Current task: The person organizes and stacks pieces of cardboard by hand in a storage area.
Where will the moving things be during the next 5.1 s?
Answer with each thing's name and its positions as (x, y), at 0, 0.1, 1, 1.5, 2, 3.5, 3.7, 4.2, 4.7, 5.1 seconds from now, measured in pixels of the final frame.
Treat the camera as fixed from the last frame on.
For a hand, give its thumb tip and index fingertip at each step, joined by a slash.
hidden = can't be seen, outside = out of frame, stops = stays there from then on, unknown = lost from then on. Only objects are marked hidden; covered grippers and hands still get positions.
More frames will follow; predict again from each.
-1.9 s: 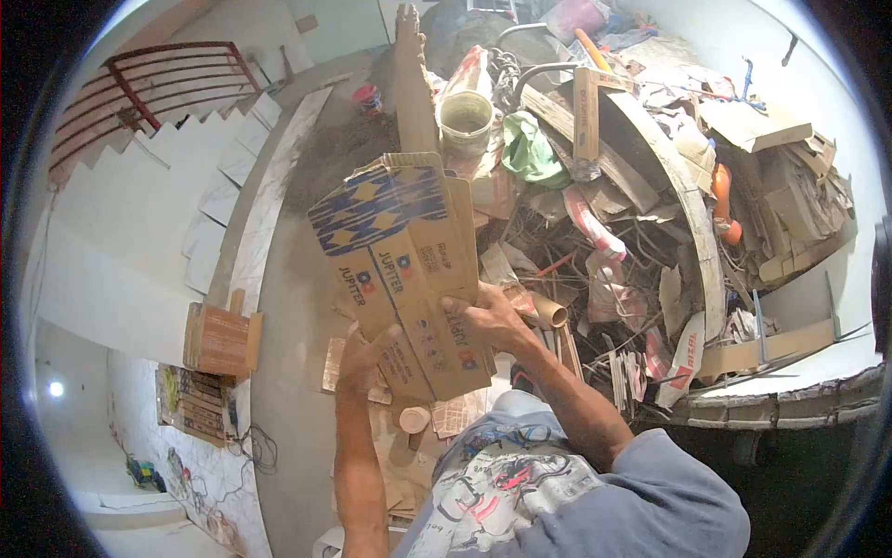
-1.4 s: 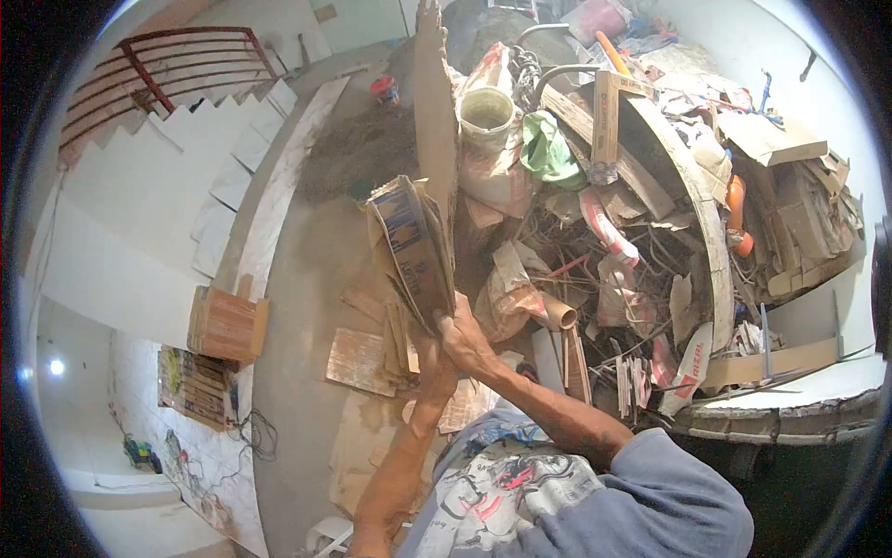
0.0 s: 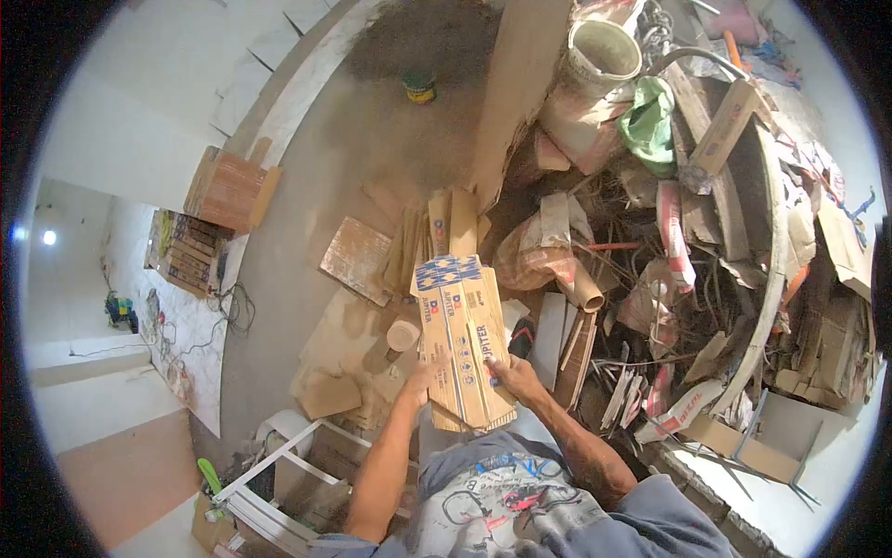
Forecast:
flattened Jupiter carton with blue pattern: (463, 342) (462, 341) (452, 242) (452, 241) (454, 253) stops
long narrow cardboard box: (722, 135) (722, 135) (722, 135) (722, 135) (722, 135) (685, 109) (647, 122) (427, 224) (351, 289) (366, 282)
left hand: (449, 357)/(452, 353) (453, 369)/(454, 362) (444, 267)/(436, 262) (445, 268)/(424, 254) (446, 272)/(424, 266) (681, 206)/(640, 141) (659, 247)/(629, 174) (403, 333)/(387, 239) (338, 306)/(284, 251) (348, 258)/(297, 205)
right hand: (491, 359)/(489, 363) (487, 357)/(486, 363) (549, 354)/(547, 358) (548, 345)/(546, 350) (567, 327)/(565, 330) (675, 223)/(714, 200) (587, 275)/(634, 222) (486, 260)/(575, 186) (465, 261)/(488, 207) (482, 266)/(502, 223)

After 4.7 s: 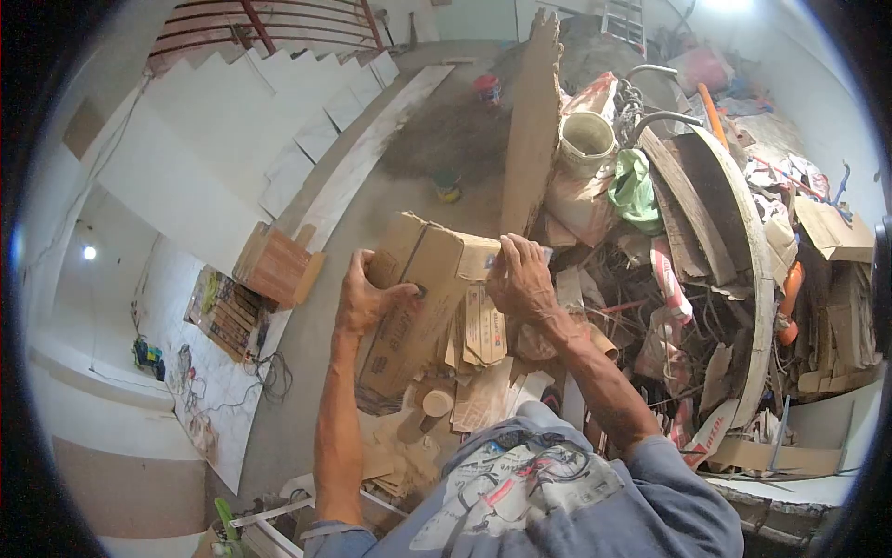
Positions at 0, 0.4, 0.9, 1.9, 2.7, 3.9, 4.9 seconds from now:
long narrow cardboard box: (418, 300) (428, 298) (469, 260) (508, 302) (482, 273) (480, 263) (468, 301)
left hand: (419, 289)/(383, 259) (426, 262)/(390, 237) (450, 300)/(446, 255) (459, 292)/(469, 266) (442, 279)/(457, 256) (443, 248)/(446, 239) (465, 257)/(479, 227)
right hand: (495, 276)/(507, 237) (506, 277)/(515, 246) (503, 280)/(504, 262) (508, 269)/(510, 261) (534, 261)/(534, 249) (503, 280)/(498, 263) (487, 294)/(480, 261)

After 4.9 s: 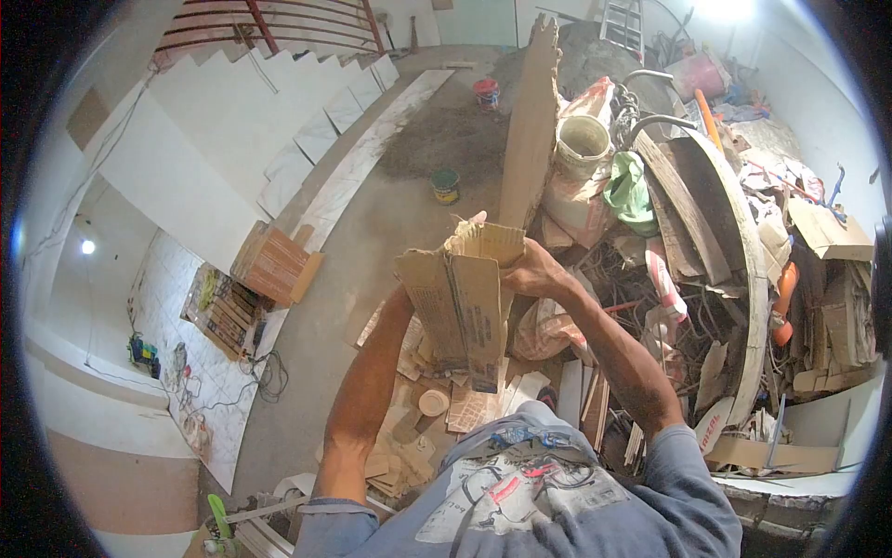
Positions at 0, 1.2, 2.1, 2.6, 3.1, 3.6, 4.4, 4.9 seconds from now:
long narrow cardboard box: (467, 293) (475, 254) (482, 285) (463, 280) (481, 326) (482, 343) (489, 307) (494, 305)
left hand: (467, 244)/(480, 218) (468, 257)/(451, 244) (467, 224)/(468, 233) (413, 223)/(423, 237) (466, 323)/(480, 331) (471, 363)/(454, 367) (478, 334)/(466, 313) (478, 338)/(458, 319)
right hand: (487, 280)/(481, 250) (487, 228)/(509, 213) (499, 192)/(475, 205) (481, 253)/(492, 267) (500, 301)/(484, 312) (497, 373)/(499, 379) (499, 332)/(504, 331) (522, 369)/(526, 367)

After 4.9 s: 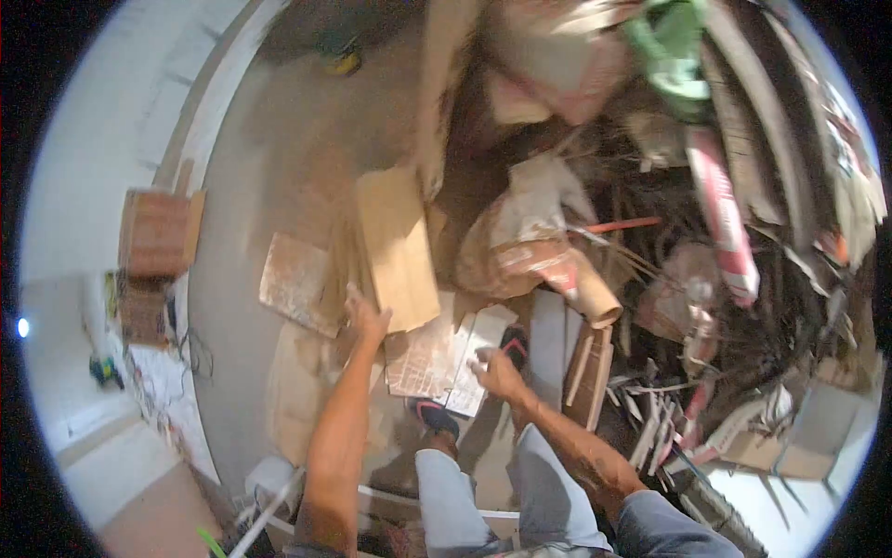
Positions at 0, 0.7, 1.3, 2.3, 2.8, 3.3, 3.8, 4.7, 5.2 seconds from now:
left hand: (389, 308)/(348, 282) (377, 468)/(373, 465) (538, 409)/(522, 406) (585, 388)/(563, 382) (571, 397)/(544, 375) unknown
right hand: (468, 364)/(477, 352) (651, 522)/(646, 511) unknown

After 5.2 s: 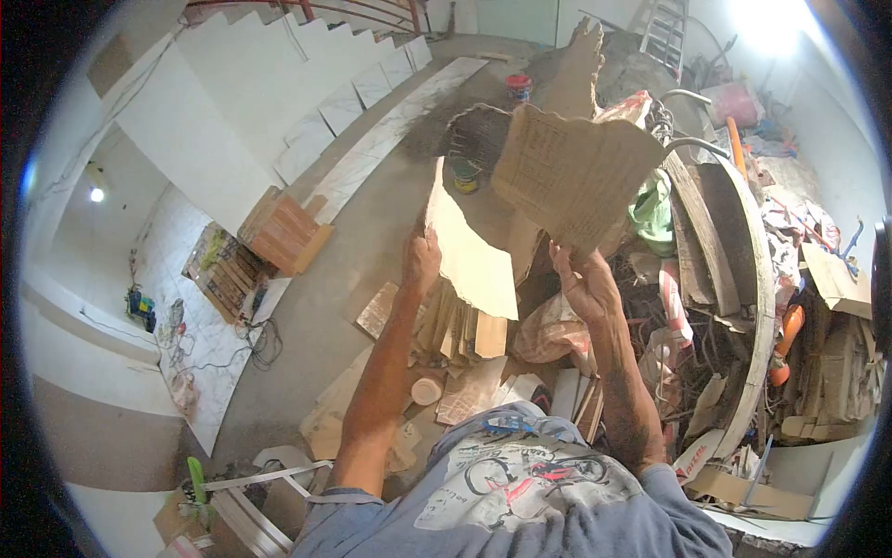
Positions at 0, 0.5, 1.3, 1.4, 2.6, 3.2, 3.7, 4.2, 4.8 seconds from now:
torn cardboard with black patch: (523, 188) (501, 202) (452, 240) (446, 244) (454, 282) (480, 299) (464, 287) (477, 292) (555, 319)
left hand: (430, 231)/(425, 217) (386, 236)/(391, 201) (395, 242)/(413, 209) (393, 241)/(410, 209) (420, 243)/(420, 232) (424, 225)/(440, 227) (438, 214)/(439, 217) (434, 212)/(430, 209) (521, 347)/(512, 339)
right hand: (587, 238)/(567, 237) (640, 234)/(660, 227) (491, 266)/(503, 203) (490, 270)/(498, 207) (467, 231)/(482, 242) (466, 230)/(474, 231) (466, 247)/(490, 235) (487, 254)/(495, 246) (587, 287)/(590, 287)

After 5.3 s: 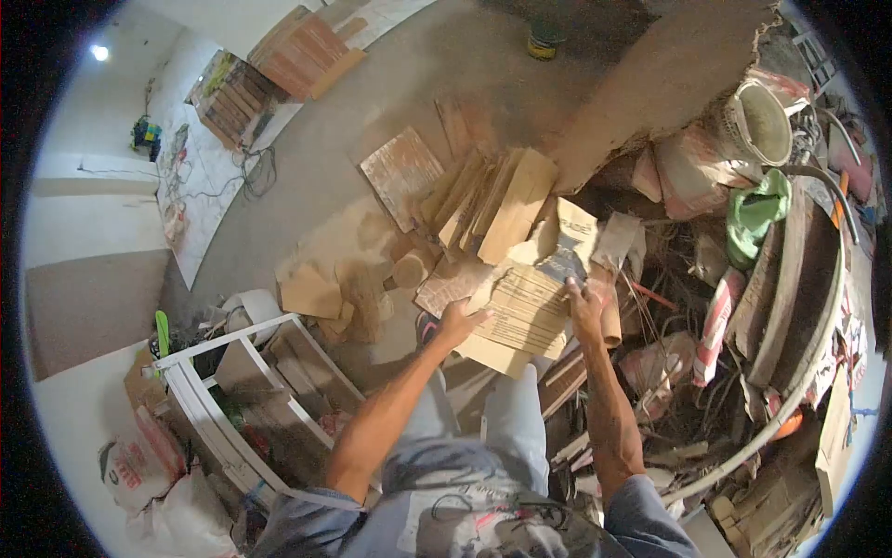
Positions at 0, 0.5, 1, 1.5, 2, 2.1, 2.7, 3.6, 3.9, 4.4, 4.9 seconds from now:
torn cardboard with black patch: (534, 293) (515, 209) (502, 203) (502, 207) (513, 215) (512, 211) (512, 211) (512, 211) (512, 211) (512, 211) hidden
bunch of plain cardboard sheets: (314, 293) (314, 293) (314, 293) (314, 293) (314, 293) (314, 293) (314, 293) (317, 298) (322, 297) (310, 296) (373, 299)
left hand: (491, 311)/(485, 301) (494, 222)/(486, 218) (471, 226)/(459, 216) (429, 336)/(419, 326) (397, 392)/(389, 387) (395, 401)/(387, 397) (321, 330)/(323, 341) (326, 304)/(320, 309) (330, 302)/(330, 304) (322, 310)/(321, 307) (354, 321)/(361, 319)
right hand: (572, 279)/(571, 281) (532, 207)/(547, 200) (490, 212)/(509, 194) (491, 211)/(511, 197) (503, 225)/(512, 219) (505, 237)/(512, 228) (467, 374)/(468, 367) (432, 380)/(432, 374) (416, 371)/(417, 365) (343, 306)/(348, 290) (420, 304)/(413, 302)

